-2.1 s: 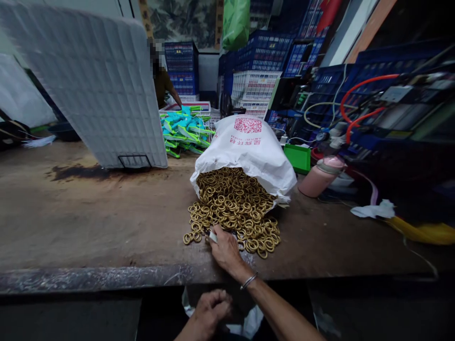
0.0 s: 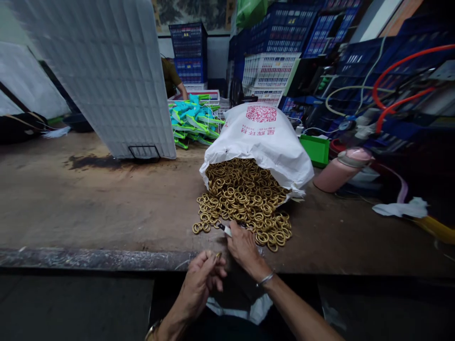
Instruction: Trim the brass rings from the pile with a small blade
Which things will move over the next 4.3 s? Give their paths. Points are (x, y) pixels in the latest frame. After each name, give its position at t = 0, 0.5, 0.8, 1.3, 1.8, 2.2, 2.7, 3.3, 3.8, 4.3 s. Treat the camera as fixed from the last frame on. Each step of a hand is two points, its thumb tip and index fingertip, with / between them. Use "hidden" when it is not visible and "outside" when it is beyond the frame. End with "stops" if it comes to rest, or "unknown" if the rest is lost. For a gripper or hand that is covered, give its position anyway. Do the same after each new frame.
small blade with white handle: (225, 229) (220, 224) (231, 232) (233, 240) (237, 240) (227, 242) (210, 219) (203, 220) (226, 229) (234, 238)
brass ring: (218, 257) (204, 267) hidden hidden hidden hidden hidden hidden hidden hidden
brass ring: hidden hidden (218, 238) (221, 246) (223, 249) (217, 253) (194, 270) (193, 268) hidden hidden
brass ring: hidden hidden hidden hidden hidden hidden hidden hidden (212, 231) (219, 240)
left hand: (218, 256)/(218, 263) (205, 244)/(207, 256) (213, 242)/(212, 242) (224, 250)/(226, 254) (222, 248)/(222, 260) (219, 252)/(217, 263) (201, 246)/(204, 246) (198, 243)/(198, 253) (205, 233)/(204, 230) (222, 237)/(219, 245)
right hand: (232, 235)/(228, 232) (221, 226)/(221, 224) (221, 234)/(224, 236) (222, 241)/(227, 247) (229, 241)/(230, 251) (234, 249)/(227, 245) (210, 220)/(211, 219) (210, 224)/(206, 220) (220, 227)/(218, 233) (223, 237)/(223, 245)

